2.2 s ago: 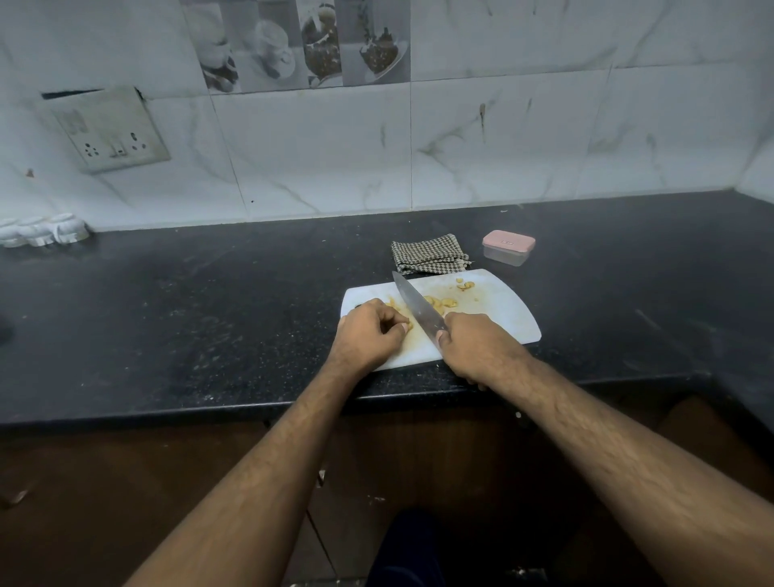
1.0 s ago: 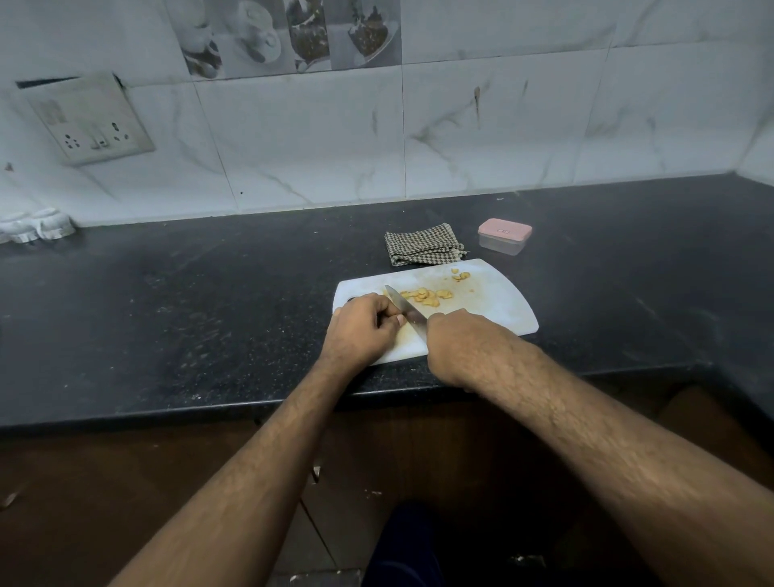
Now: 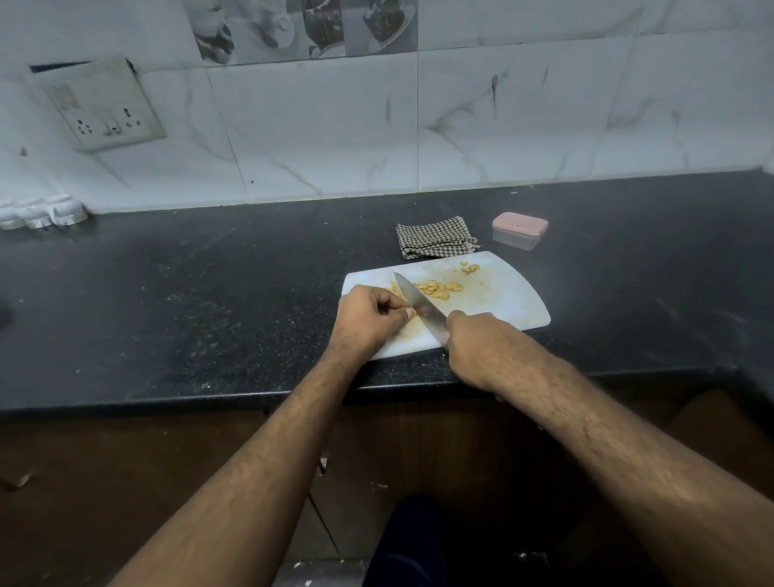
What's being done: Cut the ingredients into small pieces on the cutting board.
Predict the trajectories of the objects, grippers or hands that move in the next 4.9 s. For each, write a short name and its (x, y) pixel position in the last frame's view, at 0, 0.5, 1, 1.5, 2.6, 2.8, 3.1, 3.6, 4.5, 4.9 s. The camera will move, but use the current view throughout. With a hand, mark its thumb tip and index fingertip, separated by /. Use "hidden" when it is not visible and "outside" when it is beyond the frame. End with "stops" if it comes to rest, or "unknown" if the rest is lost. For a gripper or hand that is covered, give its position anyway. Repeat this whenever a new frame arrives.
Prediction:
large kitchen knife with black handle: (435, 321) (433, 321) (428, 319) (430, 321) (452, 289) (454, 288) stops
small yellow ginger slices: (412, 311) (412, 311) (411, 312) (411, 313) (414, 309) (416, 309) (415, 310) (402, 295) (418, 287) (416, 287)
left hand: (410, 312)/(410, 311) (408, 312)/(411, 314) (407, 312)/(409, 315) (404, 313)/(407, 318) (404, 306)/(411, 303) (414, 308)/(418, 300) (414, 310)/(410, 310) (390, 288)/(400, 289) (412, 278)/(414, 276) (410, 281)/(414, 285)
right hand: (452, 347)/(452, 328) (457, 354)/(450, 326) (449, 354)/(445, 329) (454, 352)/(449, 330) (460, 293)/(466, 301) (462, 286)/(465, 301) (455, 291)/(450, 305) (458, 290)/(457, 307) (460, 289)/(454, 300) (463, 290)/(453, 296)

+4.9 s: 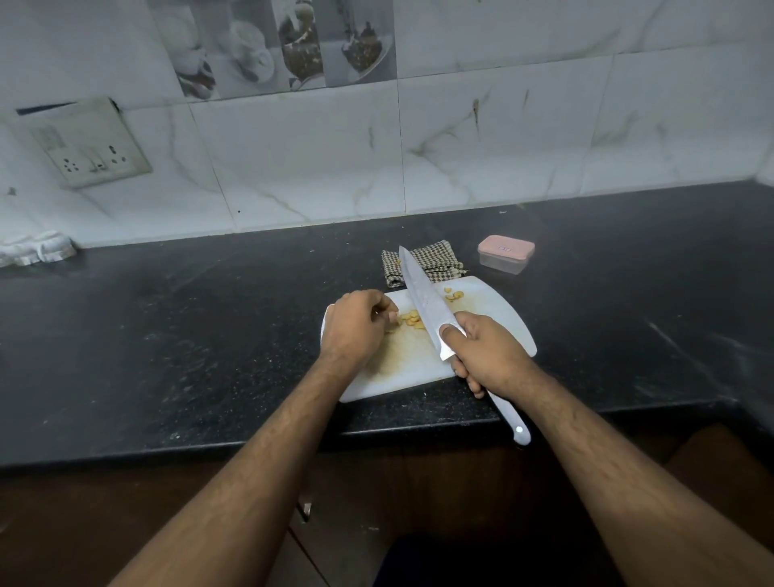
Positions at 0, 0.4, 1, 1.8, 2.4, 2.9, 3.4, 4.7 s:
large kitchen knife with black handle: (440, 324) (441, 323) (442, 335) (430, 353) stops
small yellow ginger slices: (398, 320) (404, 320) (408, 348) stops
left hand: (392, 313)/(395, 318) (398, 317)/(403, 316) (396, 343)/(405, 342) (406, 348)/(405, 351) (403, 345)/(405, 350) stops
right hand: (444, 323)/(436, 329) (444, 323)/(439, 331) (447, 336)/(447, 349) (443, 363)/(446, 366) (444, 374)/(445, 365) stops

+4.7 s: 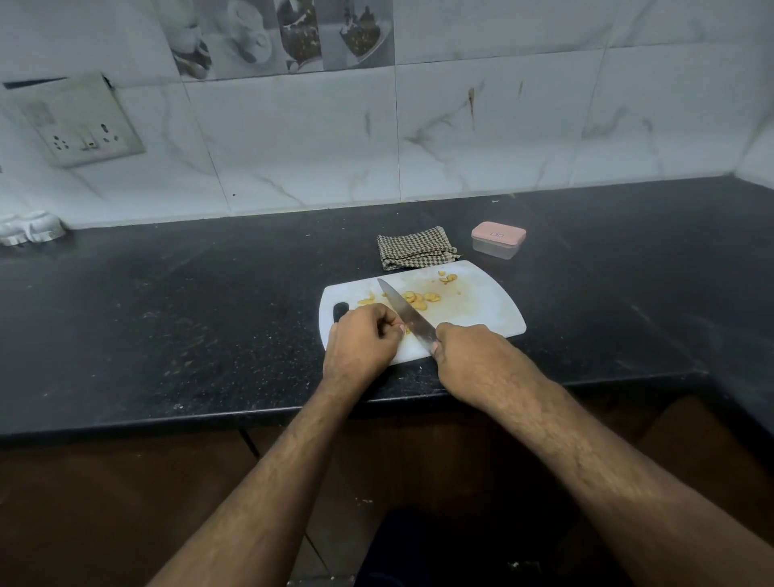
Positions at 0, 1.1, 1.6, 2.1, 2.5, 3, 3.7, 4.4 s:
large kitchen knife with black handle: (422, 328) (435, 323) (446, 330) (436, 334) (430, 334) (425, 335) (438, 333) (435, 332)
left hand: (396, 325)/(399, 332) (393, 323)/(398, 329) (417, 325)/(416, 320) (403, 329)/(409, 333) (404, 333)/(406, 337) (402, 331)/(404, 335) (408, 330)/(406, 329) (413, 331)/(409, 334)
right hand: (438, 347)/(438, 341) (453, 345)/(452, 338) (462, 352)/(462, 349) (451, 355)/(452, 351) (447, 354)/(448, 348) (449, 366)/(442, 350) (453, 353)/(455, 348) (447, 352)/(451, 349)

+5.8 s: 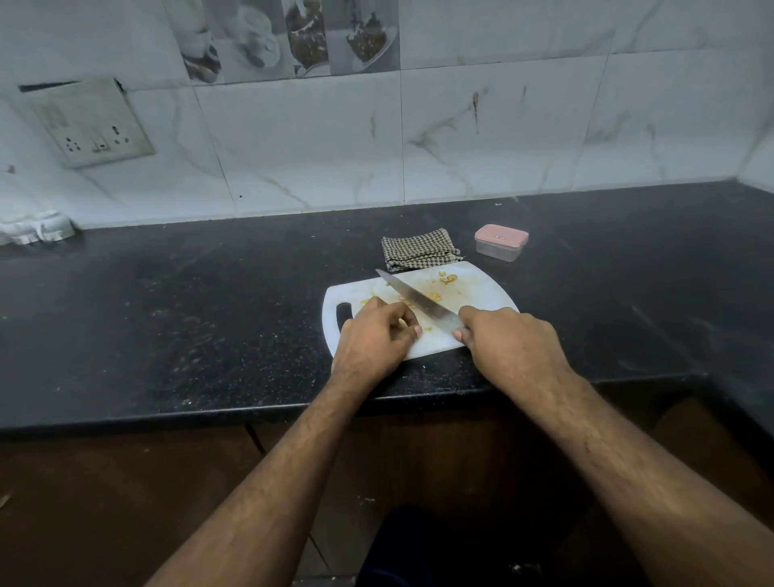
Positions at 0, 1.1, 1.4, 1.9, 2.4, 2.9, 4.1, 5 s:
large kitchen knife with black handle: (440, 315) (453, 314) (455, 319) (455, 316) (457, 318) (455, 314) (455, 303) (458, 302)
small yellow ginger slices: (415, 329) (421, 298) stops
left hand: (421, 326)/(415, 327) (377, 300)/(374, 294) (377, 308)/(379, 314) (376, 274)/(375, 282) (412, 303)/(408, 311) (384, 285)/(390, 286) (389, 296)/(396, 289) (402, 295)/(414, 300)
right hand: (457, 324)/(468, 325) (483, 316)/(472, 289) (484, 315)/(470, 287) (480, 319)/(472, 298) (482, 317)/(471, 301) (483, 320)/(471, 301) (486, 313)/(484, 306) (490, 313)/(488, 305)

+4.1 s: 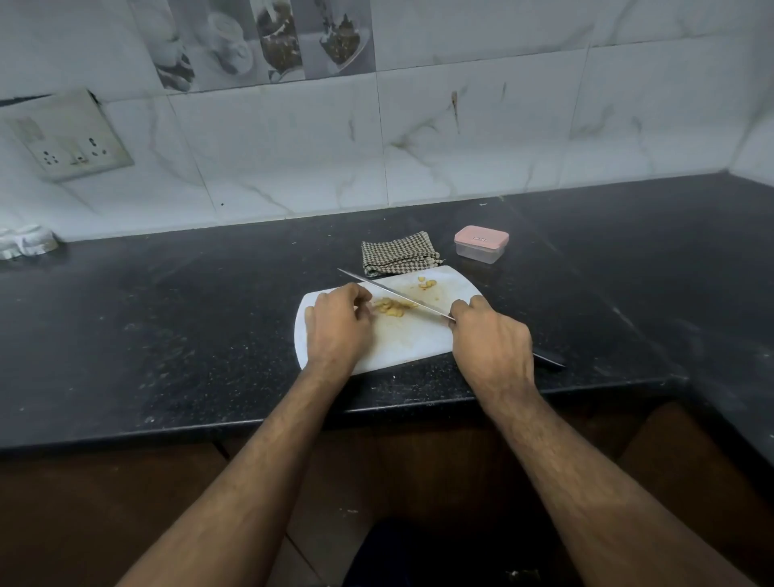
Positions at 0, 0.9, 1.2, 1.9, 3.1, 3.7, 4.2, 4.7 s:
large kitchen knife with black handle: (429, 310) (432, 308) (433, 307) (422, 306) (417, 334) (413, 334) (410, 330) (408, 329)
small yellow ginger slices: (388, 307) (396, 307) (402, 306) (395, 334) stops
left hand: (362, 304)/(370, 297) (376, 303)/(388, 307) (396, 305)/(397, 311) (395, 329)/(397, 332) (389, 330)/(390, 337) (390, 329)/(395, 332) (390, 328)/(393, 328) (388, 328)/(389, 329)
right hand: (461, 319)/(459, 311) (464, 319)/(463, 311) (457, 317)/(459, 311) (437, 314)/(450, 309) (438, 332)/(443, 338) (435, 341)/(436, 346) (429, 339)/(434, 346) (428, 338)/(438, 351)

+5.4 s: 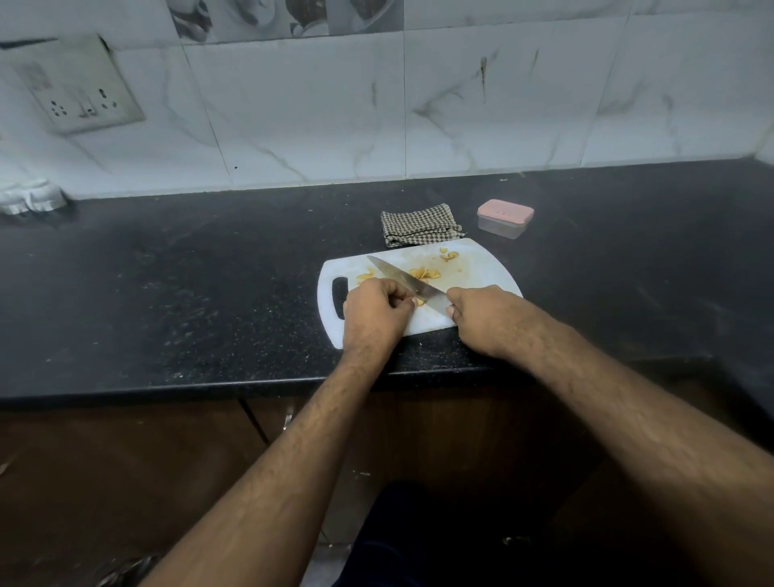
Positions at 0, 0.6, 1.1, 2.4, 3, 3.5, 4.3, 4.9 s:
large kitchen knife with black handle: (434, 298) (433, 298) (436, 299) (437, 295) (439, 293) (438, 292) (448, 269) (444, 278)
small yellow ginger slices: (418, 301) (418, 301) (415, 301) (416, 298) (415, 297) (415, 294) (404, 292) (404, 292)
left hand: (411, 298)/(414, 301) (412, 297)/(416, 301) (409, 298)/(412, 306) (412, 296)/(411, 307) (416, 295)/(412, 295) (406, 297)/(408, 303) (397, 286)/(400, 296) (365, 279)/(363, 264)
right hand: (450, 306)/(455, 312) (449, 307)/(457, 314) (450, 306)/(457, 314) (451, 305)/(456, 312) (451, 304)/(457, 312) (452, 304)/(458, 312) (453, 275)/(451, 291) (449, 283)/(448, 300)

